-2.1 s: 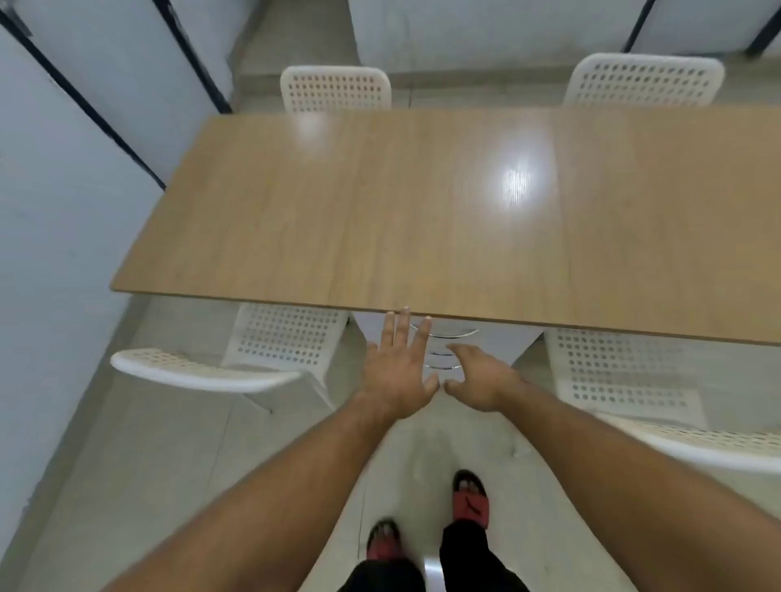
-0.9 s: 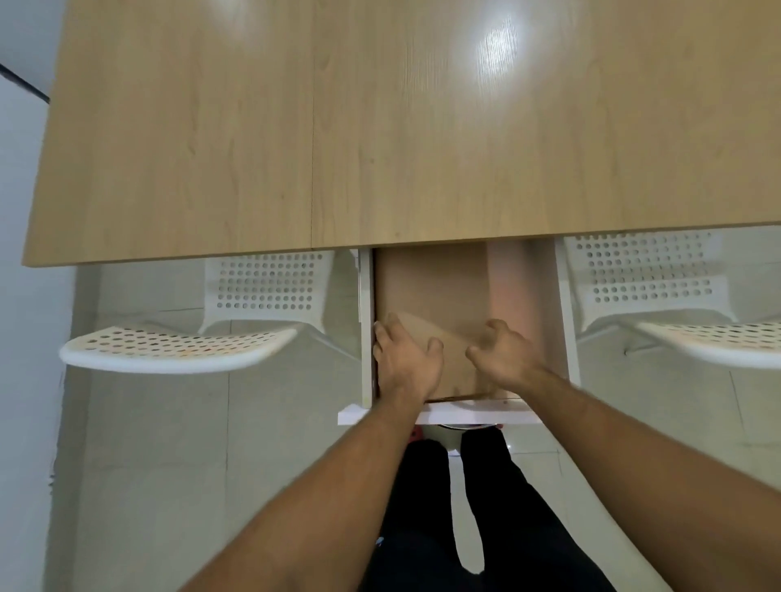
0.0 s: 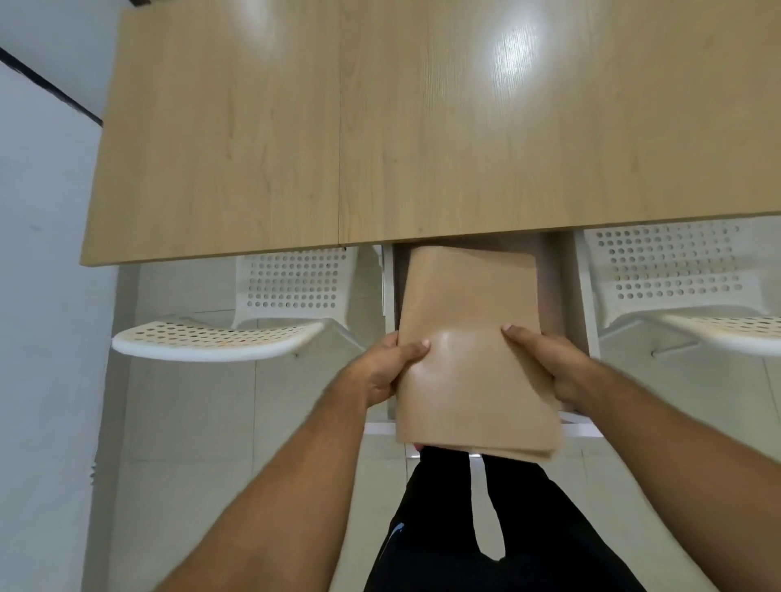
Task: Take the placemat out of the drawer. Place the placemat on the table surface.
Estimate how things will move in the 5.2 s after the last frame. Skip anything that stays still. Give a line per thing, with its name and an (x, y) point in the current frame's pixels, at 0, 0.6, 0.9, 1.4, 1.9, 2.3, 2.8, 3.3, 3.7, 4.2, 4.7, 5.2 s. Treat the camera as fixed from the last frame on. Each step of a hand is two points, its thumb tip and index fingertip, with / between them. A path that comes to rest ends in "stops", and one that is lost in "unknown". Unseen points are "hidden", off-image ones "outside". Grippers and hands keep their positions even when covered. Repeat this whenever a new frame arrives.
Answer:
stack of tan placemats: (476, 352) (531, 245) (622, 153) (565, 122) (508, 112) (511, 82) (514, 86) (507, 87) (503, 98) (492, 71) stops
tan placemat: hidden hidden hidden hidden hidden hidden hidden hidden (516, 61) (568, 106) (528, 179) (504, 179)
left hand: (430, 346)/(426, 340) (477, 216)/(440, 206) (540, 201)/(513, 129) (456, 95)/(472, 86) (432, 109)/(401, 109) (538, 192)/(511, 143) (529, 160)/(532, 164) (535, 190)/(528, 162) (507, 133)/(509, 140) (619, 171)/(601, 172) (418, 172)/(371, 171) (416, 155)/(351, 156)
right hand: (502, 326)/(510, 339) (583, 234)/(571, 229) (669, 148)/(651, 147) (618, 126)/(600, 130) (570, 156)/(575, 145) (573, 132)/(558, 135) (567, 153)/(566, 130) (562, 143)/(561, 137) (568, 162)/(564, 148) (619, 156)/(610, 147) (615, 174)/(607, 181) (593, 181)/(590, 183)

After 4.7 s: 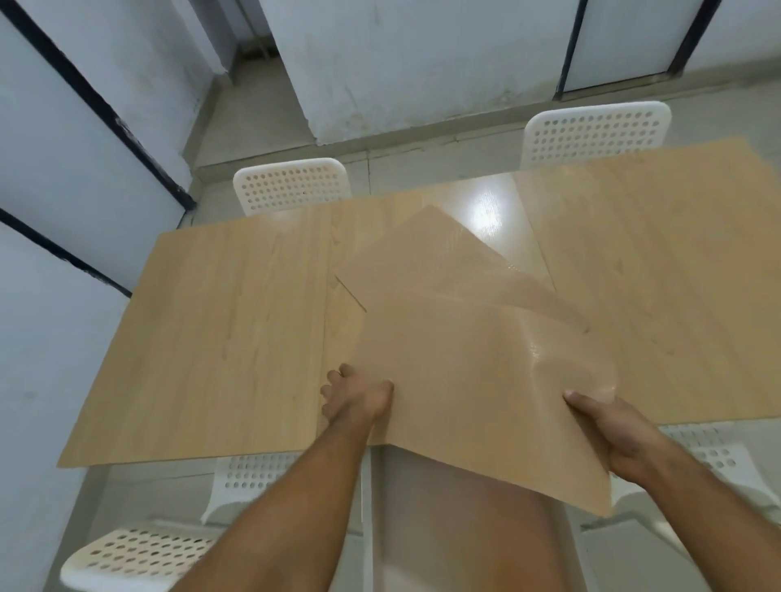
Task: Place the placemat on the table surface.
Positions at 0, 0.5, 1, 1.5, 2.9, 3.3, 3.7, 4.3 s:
tan placemat: (488, 391) (467, 388) (468, 388) (446, 386) outside outside outside outside
left hand: (389, 380)/(348, 375) (386, 367)/(331, 362) (359, 356)/(319, 367) (333, 343)/(313, 340) (715, 314)/(687, 307) (660, 305)/(625, 304) (664, 328)/(617, 311) (701, 348)/(642, 328)
right hand: (563, 393)/(560, 394) (547, 393)/(546, 390) (545, 395)/(545, 404) (539, 384)/(531, 389) outside outside outside outside

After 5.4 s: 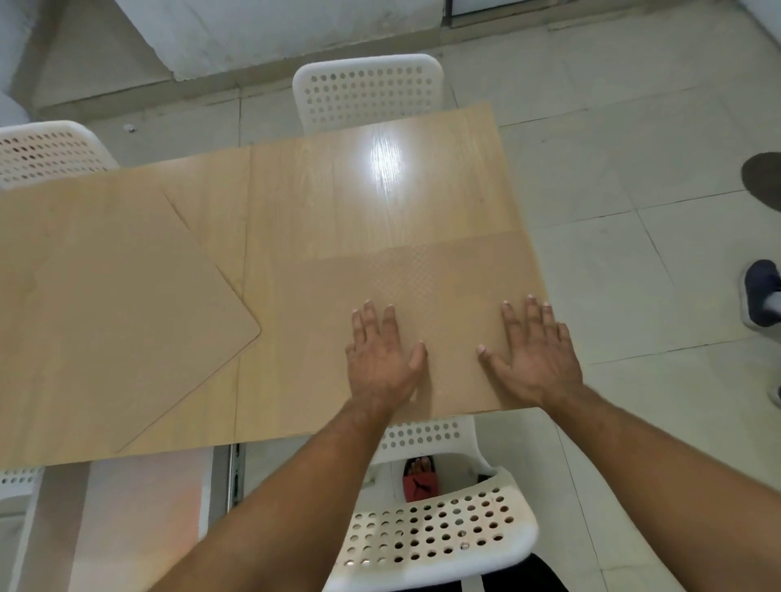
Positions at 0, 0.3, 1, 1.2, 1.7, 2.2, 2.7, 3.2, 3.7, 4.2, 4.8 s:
left hand: (420, 339)/(385, 303) (472, 341)/(439, 298) (466, 304)/(452, 271) (465, 304)/(453, 272) (453, 365)/(437, 325) (373, 356)/(349, 321) (337, 290)/(317, 266) (353, 313)/(340, 287) (362, 310)/(341, 280) (371, 311)/(342, 280) (211, 457)/(180, 431)
right hand: (484, 343)/(511, 299) (486, 343)/(515, 296) (472, 268)/(482, 235) (480, 305)/(493, 271) (487, 341)/(496, 304) (392, 337)/(404, 295) (363, 313)/(369, 277) (365, 312)/(368, 278) (444, 278)/(458, 247) (435, 321)/(447, 279) (233, 408)/(238, 408)

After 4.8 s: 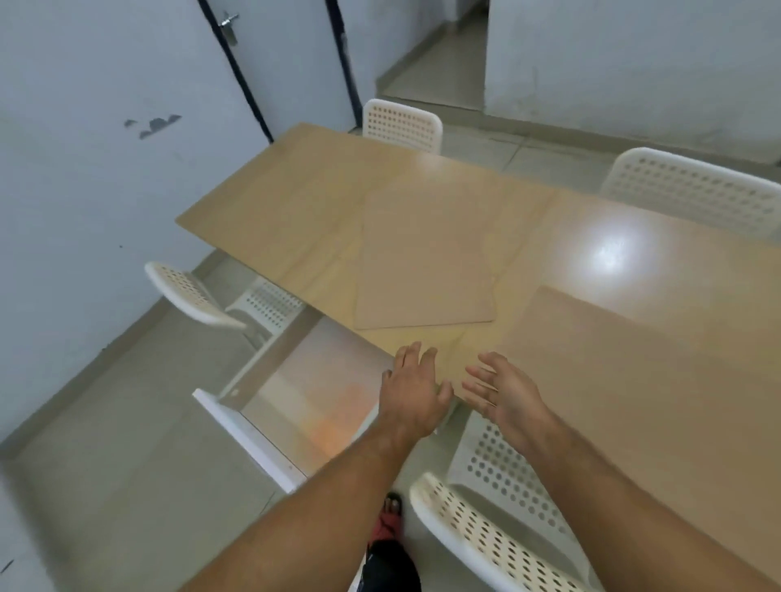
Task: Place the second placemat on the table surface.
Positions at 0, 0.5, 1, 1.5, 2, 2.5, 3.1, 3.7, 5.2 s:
stack of tan placemats: (425, 256) (425, 256) (425, 256) (425, 256) (426, 256) (433, 259) (436, 273) (441, 278) (460, 256)
left hand: (446, 376)/(431, 345) (386, 319)/(387, 294) (389, 322)/(392, 297) (387, 319)/(388, 304) (379, 322)/(388, 291) (379, 314)/(388, 294) (387, 308)/(393, 304) (385, 325)/(394, 302) (377, 302)/(380, 312)
right hand: (484, 356)/(475, 359) (417, 318)/(404, 327) (416, 320)/(399, 324) (417, 322)/(399, 325) (407, 316)/(399, 318) (411, 317)/(405, 321) (418, 288)/(407, 300) (427, 304)/(424, 304) (423, 306)/(428, 307)

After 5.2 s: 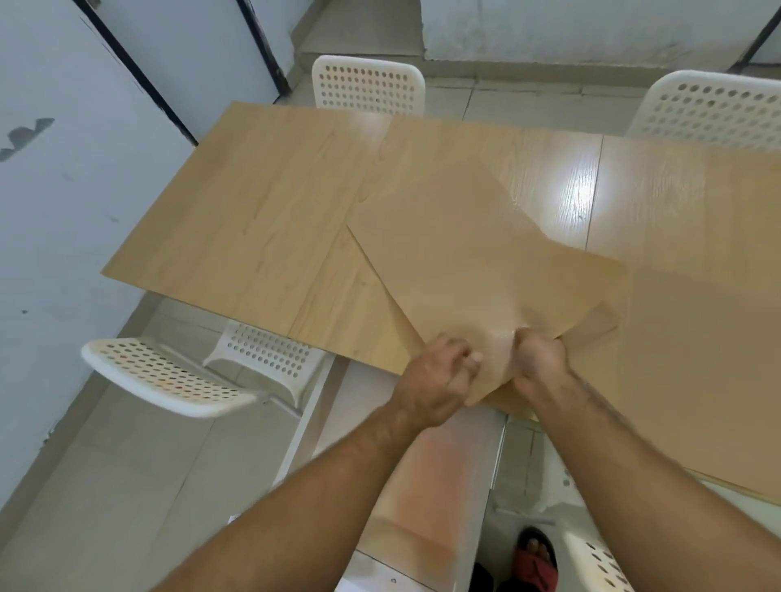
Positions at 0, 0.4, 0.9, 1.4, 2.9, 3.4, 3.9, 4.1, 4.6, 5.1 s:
tan placemat: (476, 278) (453, 293) (334, 363) (90, 416) (220, 245) (209, 245) (212, 244) (212, 245) (212, 244) (205, 242)
left hand: (475, 353)/(473, 360) (341, 279)/(283, 260) (179, 336)/(178, 333) outside (147, 218)/(145, 203) (138, 235)/(139, 219) (132, 241)/(139, 222) (132, 242)/(139, 223) (130, 240)/(137, 219) (133, 235)/(143, 218)
right hand: (513, 331)/(513, 329) (509, 348)/(494, 351) (436, 366)/(427, 362) (215, 360)/(232, 339) (268, 251)/(292, 237) (225, 256)/(257, 237) (219, 256)/(254, 240) (217, 257)/(252, 240) (216, 255)/(252, 242) (212, 242)/(247, 227)

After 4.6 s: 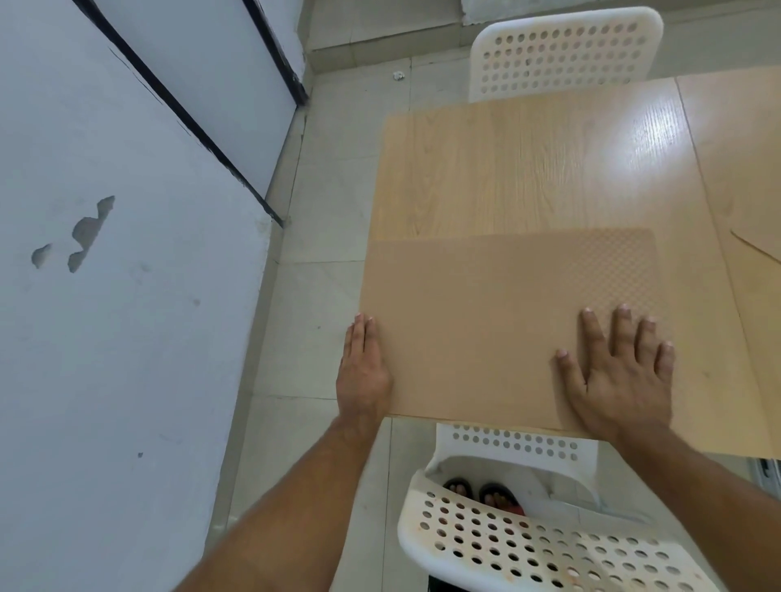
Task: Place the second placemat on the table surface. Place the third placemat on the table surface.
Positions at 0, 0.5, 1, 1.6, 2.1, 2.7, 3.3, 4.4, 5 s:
stack of tan placemats: (761, 214) (761, 214) (761, 214) (761, 214) (761, 214) (761, 214) (761, 214) (761, 214) outside
left hand: (367, 349)/(362, 315) (380, 343)/(377, 313) (537, 324)/(530, 291) (431, 346)/(413, 308) (413, 349)/(408, 317) (437, 351)/(425, 317) (446, 287)/(435, 258) outside outside
right hand: (567, 349)/(594, 312) (579, 334)/(604, 294) (574, 299)/(592, 265) (563, 371)/(578, 330) (441, 302)/(454, 268) (447, 302)/(455, 267) (554, 277)/(580, 246) outside outside

